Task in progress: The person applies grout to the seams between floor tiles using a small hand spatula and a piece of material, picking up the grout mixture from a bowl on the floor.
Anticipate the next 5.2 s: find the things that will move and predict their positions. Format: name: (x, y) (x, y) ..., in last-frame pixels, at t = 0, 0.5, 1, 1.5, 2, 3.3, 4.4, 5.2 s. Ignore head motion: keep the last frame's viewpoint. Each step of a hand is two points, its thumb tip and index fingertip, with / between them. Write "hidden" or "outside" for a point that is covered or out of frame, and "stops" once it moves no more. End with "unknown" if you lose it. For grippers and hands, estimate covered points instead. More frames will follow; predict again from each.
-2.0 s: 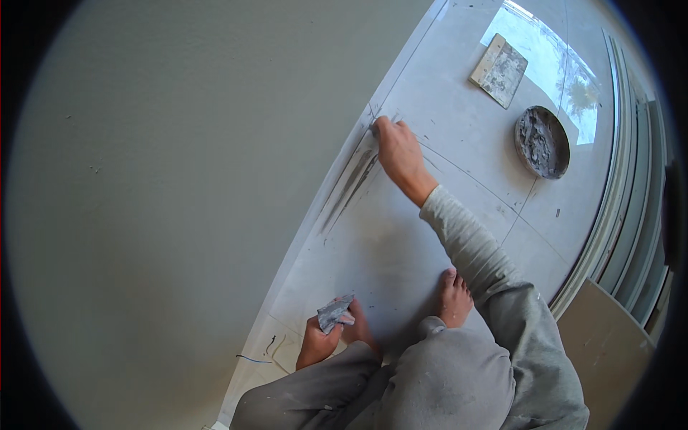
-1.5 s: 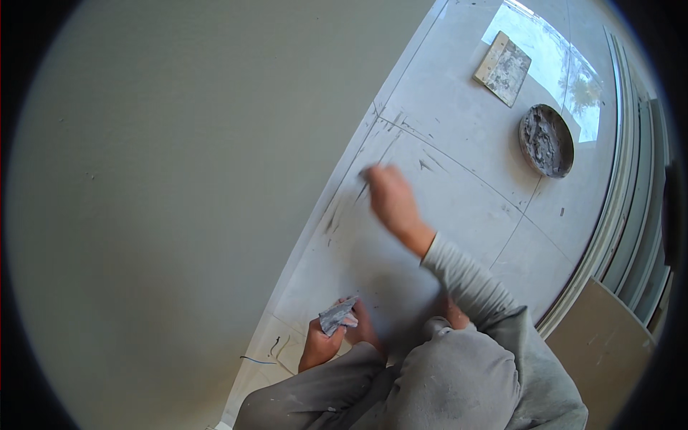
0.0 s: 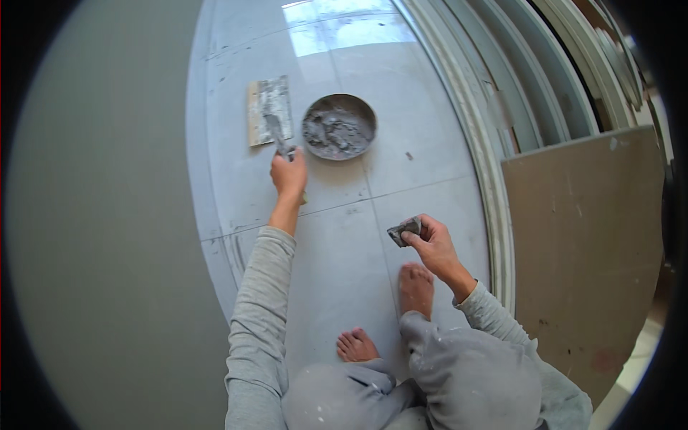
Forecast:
metal putty knife with green handle: (282, 145) (437, 140) (490, 190) (447, 233) (388, 404) (355, 401) (353, 402) (351, 390)
small grout-covered rubber spreader: (404, 231) (617, 280) (612, 350) (544, 258) (464, 339) (396, 347) (398, 368) (393, 328)
round bowl of gray grout: (340, 127) (459, 113) (505, 171) (464, 215) (405, 381) (368, 381) (367, 383) (364, 371)
left hand: (299, 146)/(292, 152) (457, 144)/(437, 144) (502, 194)/(487, 190) (455, 233)/(449, 236) (398, 402)/(394, 402) (362, 398)/(360, 397) (361, 400)/(359, 398) (359, 388)/(356, 387)
right hand: (405, 235)/(405, 232) (617, 284)/(617, 279) (612, 351)/(613, 348) (545, 259)/(543, 255) (468, 338)/(464, 337) (401, 348)/(400, 349) (405, 368)/(400, 369) (399, 329)/(394, 329)

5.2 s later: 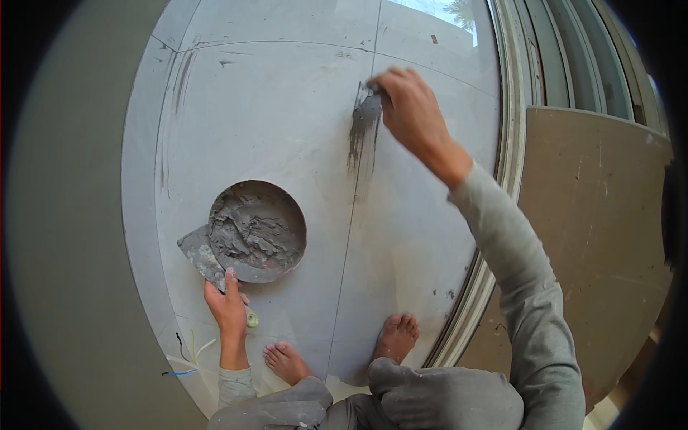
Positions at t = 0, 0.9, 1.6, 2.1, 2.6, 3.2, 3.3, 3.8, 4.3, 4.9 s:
metal putty knife with green handle: (211, 269) (222, 264) (220, 267) (230, 266) (230, 278) (226, 283) (226, 285) (218, 286) (219, 283) (222, 298)
small grout-covered rubber spreader: (375, 86) (348, 233) (354, 168) (373, 148) (355, 207) (339, 277) (343, 289) (352, 237) (347, 188) (334, 337)
round bowl of gray grout: (257, 231) (266, 230) (261, 231) (271, 232) (270, 242) (267, 247) (266, 249) (258, 249) (259, 247) (264, 261)
left hand: (230, 270)/(227, 266) (239, 264)/(236, 261) (237, 266)/(232, 261) (246, 266)/(241, 260) (246, 277)/(238, 269) (243, 283)/(238, 276) (243, 284)/(238, 278) (236, 287)/(229, 279) (235, 283)/(230, 277) (238, 297)/(234, 291)
right hand: (390, 95)/(377, 89) (363, 241)/(348, 230) (368, 179)/(354, 163) (389, 153)/(380, 143) (367, 217)/(357, 203) (352, 289)/(341, 277) (355, 296)/(343, 285) (369, 245)/(352, 234) (363, 200)/(347, 193) (347, 336)/(336, 325)

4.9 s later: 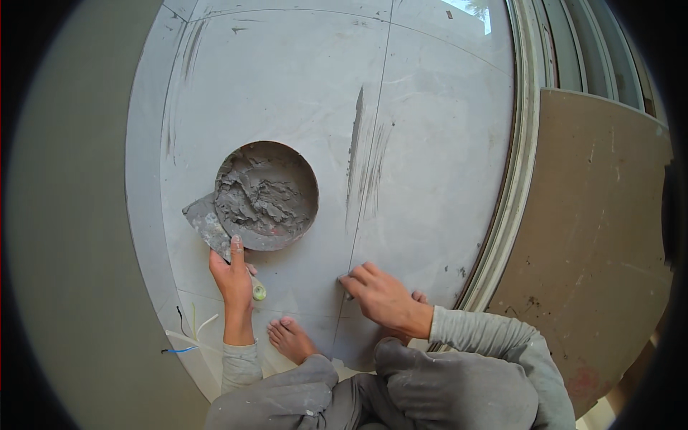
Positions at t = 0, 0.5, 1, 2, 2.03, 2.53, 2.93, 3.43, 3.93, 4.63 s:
metal putty knife with green handle: (216, 238) (201, 286) (198, 305) (197, 321) (197, 320) (204, 307) (201, 301) (197, 281) (204, 279) (195, 281)
small grout-covered rubber spreader: (345, 285) (334, 336) (322, 351) (344, 323) (343, 332) (342, 288) (358, 248) (329, 301) (374, 170) (340, 186)
round bowl of gray grout: (267, 196) (256, 189) (256, 188) (253, 190) (253, 190) (256, 189) (252, 192) (254, 186) (258, 183) (250, 186)
left hand: (234, 236)/(230, 231) (222, 286)/(218, 276) (218, 307)/(216, 296) (214, 322)/(211, 310) (214, 321)/(212, 310) (223, 306)/(220, 296) (220, 299)/(218, 290) (215, 280)/(214, 272) (223, 277)/(222, 267) (213, 280)/(211, 271)
right hand: (360, 284)/(347, 269) (351, 337)/(338, 324) (337, 356)/(326, 344) (361, 333)/(348, 319) (357, 341)/(344, 328) (361, 297)/(346, 287) (376, 258)/(358, 247) (346, 307)/(326, 298) (394, 179)/(377, 167) (361, 197)/(346, 184)

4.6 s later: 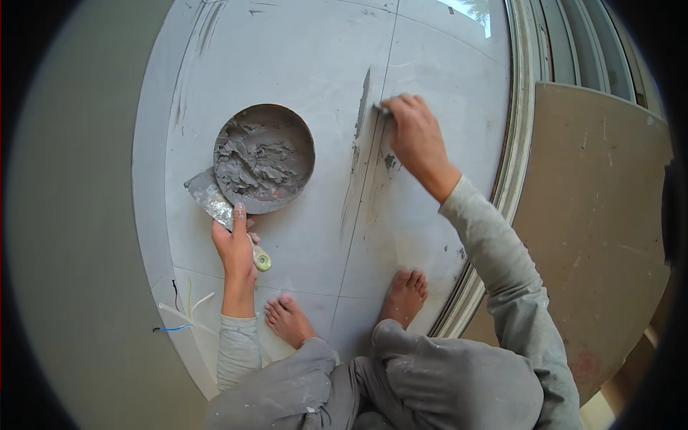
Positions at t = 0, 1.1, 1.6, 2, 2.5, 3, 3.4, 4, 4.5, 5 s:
metal putty knife with green handle: (218, 207) (223, 225) (223, 348) (207, 385) outside (189, 426) (209, 350) (213, 278) (221, 279) (204, 279)
small grout-covered rubber spreader: (383, 109) (390, 51) (406, 138) (309, 373) (256, 429) (278, 428) (420, 78) (401, 1) (382, 4) (388, 11)
left hand: (241, 205)/(237, 201) (242, 221)/(239, 218) (243, 352)/(240, 347) (223, 395)/(224, 387) outside outside/(205, 429) (225, 355)/(226, 352) (230, 283)/(228, 281) (238, 285)/(237, 284) (220, 283)/(220, 286)
right hand: (399, 119)/(387, 107) (405, 64)/(394, 57) (425, 151)/(408, 136) (326, 369)/(310, 366) outside/(257, 428) outside (431, 85)/(416, 68) (411, 0)/outside (393, 5)/(389, 0) (391, 6)/(380, 7)

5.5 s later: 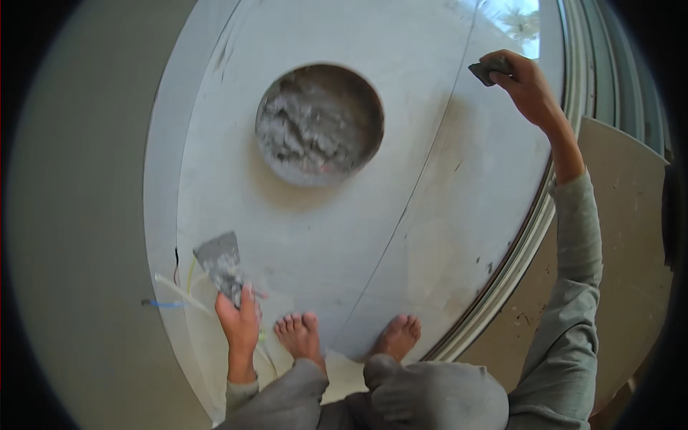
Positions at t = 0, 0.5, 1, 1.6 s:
metal putty knife with green handle: (227, 276) (265, 376) (257, 426) outside
small grout-covered rubber spreader: (489, 70) (390, 337) (368, 391) (379, 391)
left hand: (246, 285)/(246, 285) (284, 384)/(284, 382) outside/(272, 423) outside/(282, 429)
right hand: (491, 75)/(480, 64) (401, 345)/(393, 334) (378, 393)/(372, 389) (389, 395)/(382, 389)

